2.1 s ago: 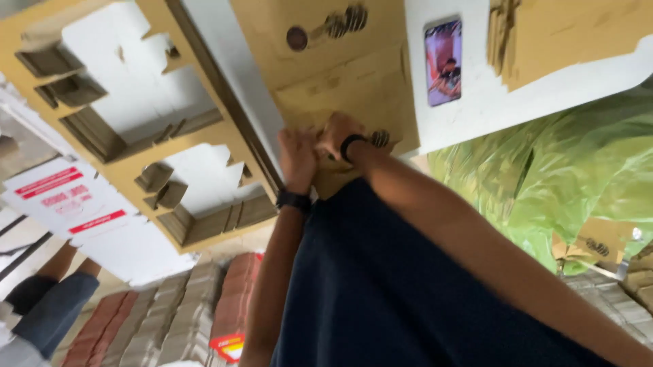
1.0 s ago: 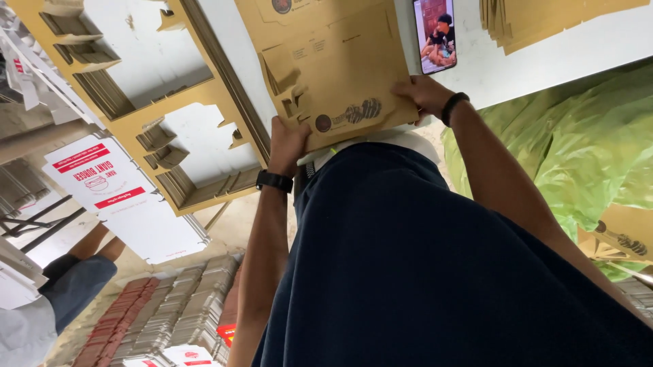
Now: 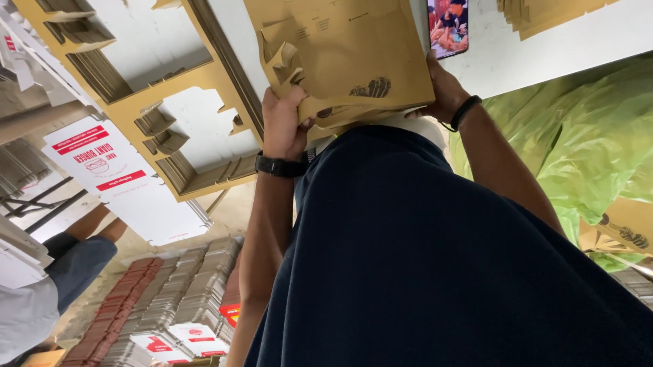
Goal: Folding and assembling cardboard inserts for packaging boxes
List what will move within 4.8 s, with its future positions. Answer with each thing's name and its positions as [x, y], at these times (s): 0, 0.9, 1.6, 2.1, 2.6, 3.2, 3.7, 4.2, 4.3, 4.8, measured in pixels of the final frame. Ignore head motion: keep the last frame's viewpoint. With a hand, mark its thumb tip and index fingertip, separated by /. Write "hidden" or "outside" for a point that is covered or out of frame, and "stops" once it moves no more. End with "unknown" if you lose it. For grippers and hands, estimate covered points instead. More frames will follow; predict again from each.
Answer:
stack of brown die-cut cardboard sheets: [342, 43] [324, 27] [329, 28] [328, 27] [332, 28] [334, 31] [334, 27] [332, 30] [331, 25] [329, 25]
left hand: [306, 92]/[304, 80] [392, 26]/outside [401, 67]/[353, 3] [388, 83]/[364, 18] [390, 92]/[370, 21] [395, 89]/[369, 18] [405, 85]/[369, 19] [355, 91]/[369, 20] [373, 90]/[364, 20] [396, 69]/[348, 6]
right hand: [421, 53]/[399, 69] [390, 67]/[407, 58] [416, 69]/[414, 71] [402, 78]/[414, 87] [403, 79]/[419, 82] [400, 69]/[394, 71] [398, 71]/[396, 74] [397, 68]/[403, 78] [400, 57]/[416, 68] [394, 50]/[415, 60]

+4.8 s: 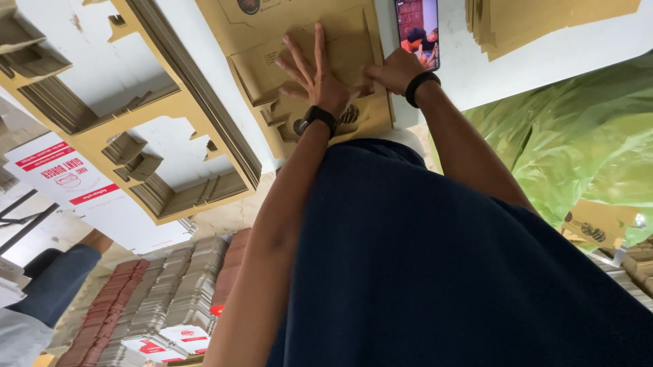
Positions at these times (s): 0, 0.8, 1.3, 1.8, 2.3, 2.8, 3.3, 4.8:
stack of brown die-cut cardboard sheets: [298, 46] [296, 48] [299, 44] [296, 41] [294, 36] [296, 36] [306, 60] [304, 83]
left hand: [369, 85]/[316, 27] [343, 90]/[316, 23] [352, 56]/[317, 24] [352, 59]/[315, 26] [346, 57]/[314, 26] [344, 71]/[315, 32] [339, 139]/[333, 136] [330, 126]/[325, 125]
right hand: [364, 72]/[386, 82] [354, 74]/[375, 84] [368, 63]/[363, 86] [372, 48]/[376, 71] [379, 39]/[378, 53] [383, 38]/[376, 55] [393, 41]/[387, 51] [341, 125]/[343, 110]

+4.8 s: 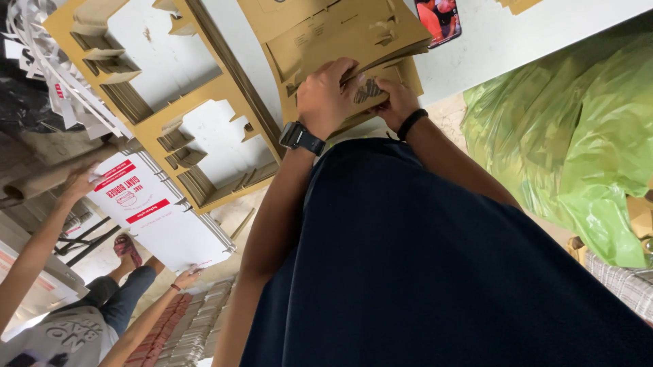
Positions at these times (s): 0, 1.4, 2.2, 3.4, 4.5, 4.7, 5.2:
stack of brown die-cut cardboard sheets: [332, 36] [351, 55] [348, 57] [349, 58] [343, 48] [341, 45] [342, 40]
left hand: [358, 79]/[353, 77] [361, 90]/[335, 83] [364, 99]/[338, 88] [363, 96]/[342, 90] [342, 83]/[352, 79] [347, 84]/[352, 75] [360, 83]/[353, 83]
right hand: [371, 100]/[371, 85] [349, 109]/[351, 105] [352, 106]/[354, 110] [350, 105]/[379, 113] [359, 115]/[371, 118] [376, 108]/[382, 106] [381, 82]/[364, 76]

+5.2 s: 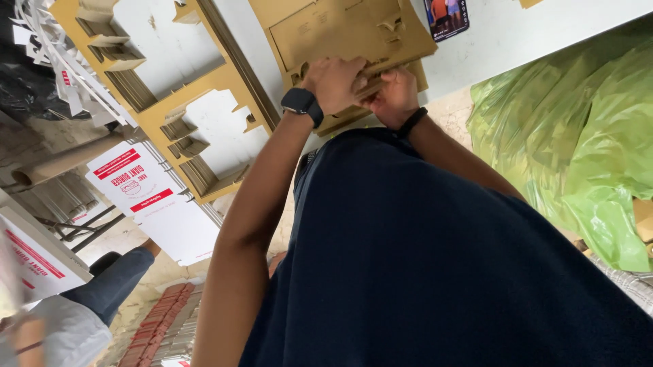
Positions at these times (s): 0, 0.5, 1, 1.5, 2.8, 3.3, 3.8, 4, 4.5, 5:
stack of brown die-cut cardboard sheets: [342, 33] [332, 30] [327, 21] outside [323, 0] outside [329, 1] outside stops
bunch of brown cardboard box blanks: [367, 87] [362, 84] [356, 73] [371, 66] hidden outside outside outside outside outside
left hand: [360, 77]/[353, 77] [361, 78]/[352, 82] [350, 46]/[341, 50] [334, 5]/[316, 14] [363, 99]/[360, 93] [369, 106]/[361, 99] [370, 109]/[359, 104] [370, 109]/[360, 104] [369, 110]/[360, 105] [364, 108]/[356, 115]
right hand: [381, 76]/[364, 69] [396, 70]/[372, 71] [380, 71]/[381, 71] [415, 83]/[411, 75] unknown

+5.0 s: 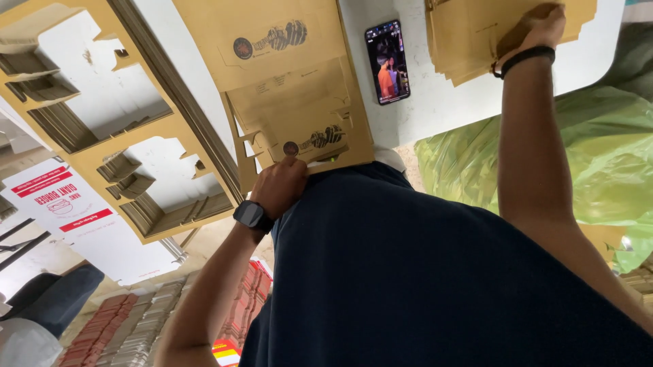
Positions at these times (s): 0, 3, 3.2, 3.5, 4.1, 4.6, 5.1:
stack of brown die-cut cardboard sheets: [281, 71] [277, 58] [276, 61] [274, 68] [275, 77] stops
right hand: [559, 9]/[529, 19] [334, 85]/[337, 95] [336, 86]/[347, 98] [339, 84]/[349, 86] [337, 85]/[341, 95] [333, 104]/[349, 80] [338, 156]/[318, 98]

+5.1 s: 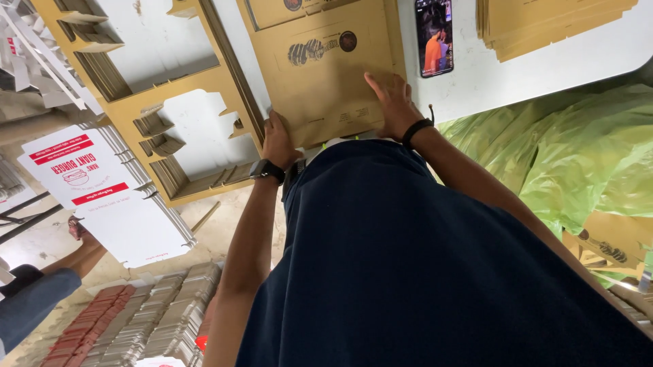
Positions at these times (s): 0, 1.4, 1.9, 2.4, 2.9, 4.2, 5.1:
stack of brown die-cut cardboard sheets: [326, 53] [328, 66] [319, 57] [319, 59] [319, 59] [319, 90] [315, 76]
left hand: [303, 156]/[270, 112] [289, 125]/[274, 121] [284, 118]/[271, 121] [286, 123]/[272, 124] [288, 127]/[271, 123] [270, 147]/[283, 140] [281, 147]/[292, 149]
right hand: [379, 136]/[367, 74] [291, 129]/[309, 134] [283, 126]/[306, 130] [279, 112]/[301, 124] [294, 117]/[301, 125] [304, 131]/[328, 134] [303, 129]/[315, 135]

